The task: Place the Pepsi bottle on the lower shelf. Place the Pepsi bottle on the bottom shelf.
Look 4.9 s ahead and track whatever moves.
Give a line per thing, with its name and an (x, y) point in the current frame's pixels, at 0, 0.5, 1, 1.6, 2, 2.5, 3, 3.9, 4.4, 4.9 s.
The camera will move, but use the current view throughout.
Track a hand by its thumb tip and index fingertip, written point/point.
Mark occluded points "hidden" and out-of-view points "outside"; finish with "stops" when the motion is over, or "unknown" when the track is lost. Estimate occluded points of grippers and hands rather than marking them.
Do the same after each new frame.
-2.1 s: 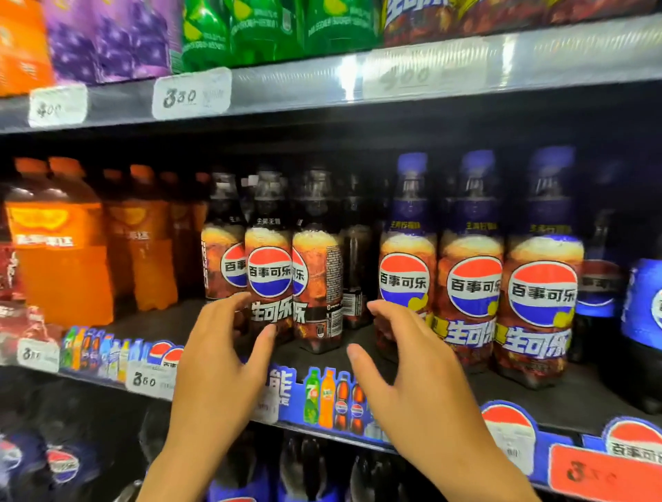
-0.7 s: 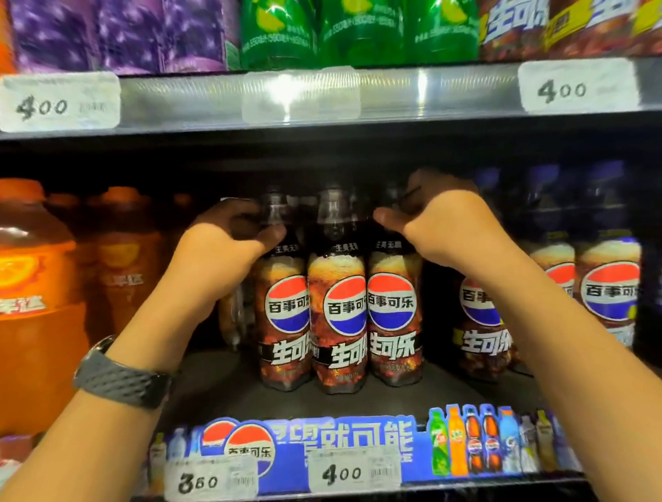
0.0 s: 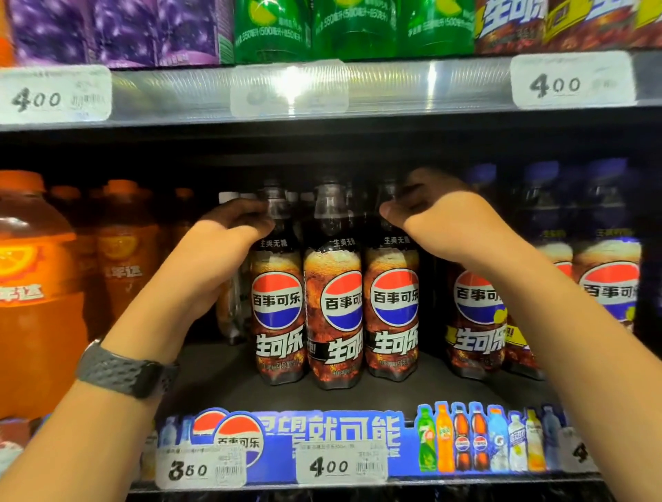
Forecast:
small black-capped Pepsi bottle: (277, 290) (274, 292) (271, 291) (269, 289) (269, 288) (272, 343) stops
small black-capped Pepsi bottle: (334, 290) (332, 290) (328, 288) (329, 339) stops
small black-capped Pepsi bottle: (392, 287) (392, 291) (392, 291) (392, 285) (387, 286) (387, 338) stops
left hand: (275, 219)/(272, 199) (283, 218)/(277, 202) (293, 228)/(283, 204) (298, 363)/(269, 300) (294, 364)/(268, 305) (238, 395)/(234, 363) outside outside/(199, 462) outside/(193, 456) outside/(206, 452)
right hand: (378, 205)/(397, 179) (325, 201)/(312, 150) (305, 203)/(318, 162) (365, 341)/(400, 289) (354, 353)/(395, 291) (383, 384)/(391, 355) outside/(305, 485) outside/(257, 471) outside/(276, 452) outside

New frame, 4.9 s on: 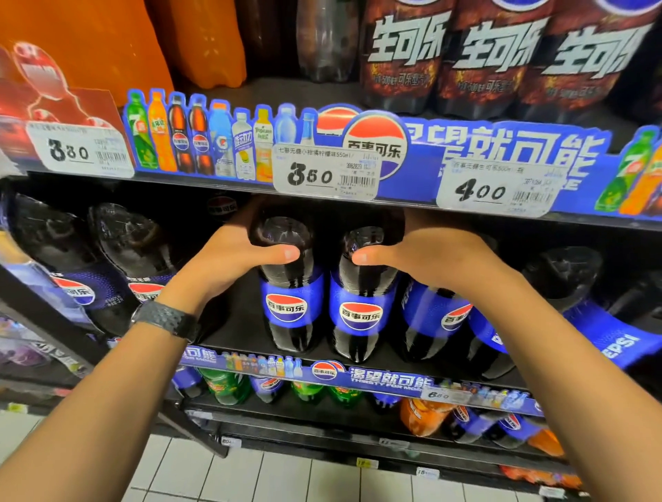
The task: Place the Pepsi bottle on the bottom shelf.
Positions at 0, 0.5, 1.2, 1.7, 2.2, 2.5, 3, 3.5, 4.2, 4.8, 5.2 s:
blue-label Pepsi bottle: (291, 288) (291, 289) (340, 286) stops
blue-label Pepsi bottle: (362, 295) (413, 294) stops
blue-label Pepsi bottle: (434, 311) (434, 311) (450, 301) (443, 300) (443, 301) (444, 302) (488, 327) (488, 327) (457, 305) (451, 308) (449, 309)
blue-label Pepsi bottle: (538, 295) (538, 295) (548, 311) (534, 313) (529, 313) (518, 313) (524, 313) (521, 315) (503, 313) (496, 314) (493, 313)
blue-label Pepsi bottle: (615, 333) (615, 333) (615, 333) (615, 333) (615, 333) (615, 333) outside outside stops
left hand: (300, 251)/(291, 199) (283, 233)/(267, 194) (482, 241)/(450, 197) (502, 246)/(475, 199) (498, 247)/(469, 202) (489, 245)/(461, 205) (603, 278)/(525, 219) (574, 269)/(535, 201) (504, 192)/(470, 153) (489, 190)/(460, 153) (491, 190)/(459, 154)
right hand: (351, 247)/(393, 264) (398, 248)/(410, 221) (569, 238)/(579, 197) (539, 237)/(547, 187) (550, 265)/(534, 222) (548, 269)/(537, 271) outside outside (527, 213)/(541, 178) (534, 213)/(546, 183) (532, 212)/(542, 184)

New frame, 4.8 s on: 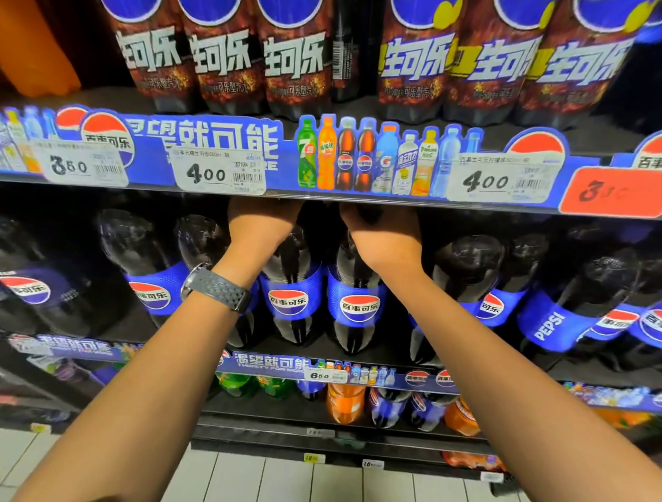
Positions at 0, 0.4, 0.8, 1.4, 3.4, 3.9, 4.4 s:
blue-label Pepsi bottle: (455, 290) (455, 290) (455, 290) (455, 290) (503, 297) (503, 301) outside
blue-label Pepsi bottle: (564, 311) (564, 311) (564, 311) (564, 311) (504, 308) (492, 308) (492, 319)
left hand: (303, 179)/(288, 148) (307, 179)/(293, 149) (307, 184)/(295, 156) (425, 263)/(419, 227) (474, 241)/(441, 206) (465, 242)/(458, 199) (544, 263)/(556, 210)
right hand: (342, 198)/(364, 172) (340, 197)/(361, 173) (348, 197)/(370, 176) (536, 265)/(545, 245) (561, 216)/(515, 203) (512, 232)/(520, 220) (642, 227)/(639, 219)

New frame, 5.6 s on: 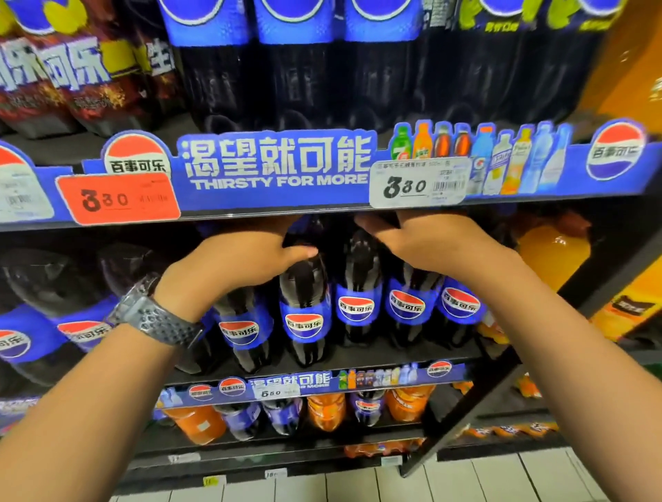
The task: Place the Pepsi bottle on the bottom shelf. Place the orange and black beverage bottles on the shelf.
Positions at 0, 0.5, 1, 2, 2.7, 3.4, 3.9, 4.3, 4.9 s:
blue-label Pepsi bottle: (305, 308) (318, 314) (318, 314) (318, 314) (318, 314) (318, 314) (318, 314) (318, 314) hidden
blue-label Pepsi bottle: (358, 290) (367, 293) (366, 295) (369, 300) (368, 300) (368, 300) (368, 300) (368, 300) hidden
blue-label Pepsi bottle: (458, 302) (458, 302) (458, 302) (458, 302) (474, 295) (481, 281) (481, 281) hidden hidden
large orange Mirinda bottle: (409, 402) (409, 402) (409, 402) (409, 402) (409, 402) (409, 402) (409, 402) (409, 402) (413, 382)
left hand: (315, 246)/(305, 197) (365, 226)/(354, 190) (379, 215)/(370, 196) (379, 222)/(370, 212) (453, 227)/(435, 173) (414, 304)/(412, 282) (356, 416)/(359, 411) (350, 447)/(348, 424) (376, 407)/(361, 381)
right hand: (363, 228)/(383, 238) (414, 212)/(426, 174) (417, 214)/(429, 186) (431, 213)/(436, 185) (482, 218)/(500, 197) (460, 290)/(458, 279) (404, 394)/(403, 398) (405, 431)/(408, 424) (392, 404)/(433, 387)

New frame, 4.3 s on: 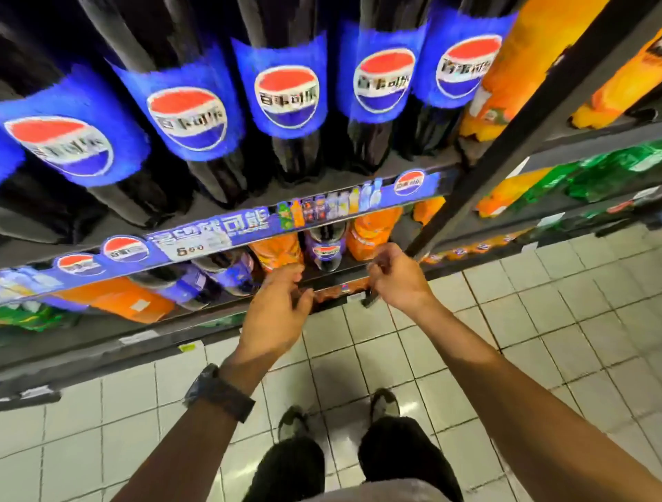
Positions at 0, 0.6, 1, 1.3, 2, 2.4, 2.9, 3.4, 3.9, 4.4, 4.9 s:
large orange Mirinda bottle: (372, 233) (375, 217) (377, 214) (376, 222) (373, 233) (341, 286) (341, 286) (341, 286) (341, 286) (341, 286) hidden
large orange Mirinda bottle: (277, 254) (277, 254) (277, 254) (277, 254) (277, 254) (276, 261) (274, 251) (275, 242) (274, 233) (280, 264) (280, 264)
left hand: (309, 291)/(304, 269) (335, 248)/(314, 222) (342, 235)/(330, 206) (343, 235)/(329, 209) (210, 230)/(183, 203) (227, 240)/(197, 205) (230, 234)/(188, 202) (220, 238)/(194, 202) (219, 239)/(187, 202) (143, 260)/(121, 243) (95, 280)/(39, 261)
right hand: (370, 264)/(373, 257) (353, 245)/(396, 220) (351, 240)/(395, 216) (354, 246)/(392, 216) (357, 250)/(393, 221) (258, 251)/(272, 196) (242, 247)/(258, 181) (246, 241)/(254, 178) (250, 240)/(254, 181) (219, 267)/(215, 236) (144, 287)/(114, 231)

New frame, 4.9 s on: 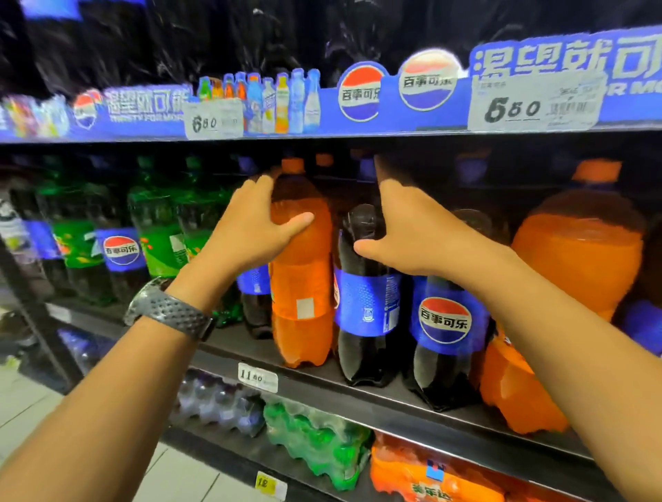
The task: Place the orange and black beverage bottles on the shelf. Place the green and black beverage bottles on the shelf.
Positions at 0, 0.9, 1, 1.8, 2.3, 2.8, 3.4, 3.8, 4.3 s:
large blue-label Pepsi bottle: (367, 285) (367, 280) (366, 280) (369, 284) (366, 277) (326, 276) stops
large blue-label Pepsi bottle: (254, 282) (254, 282) (254, 282) (254, 282) (254, 282) (254, 282) (254, 282) (247, 256) (249, 251)
large green 7Up bottle: (202, 223) (202, 223) (202, 223) (202, 223) (202, 223) (202, 223) (198, 235) (196, 243) (188, 242)
left hand: (309, 216)/(287, 175) (311, 210)/(296, 178) (317, 212)/(296, 179) (328, 207)/(290, 178) (308, 211)/(302, 170) unknown
right hand: (352, 242)/(380, 149) (332, 217)/(374, 145) (330, 217)/(376, 148) (347, 221)/(378, 178) (347, 225)/(377, 159) unknown

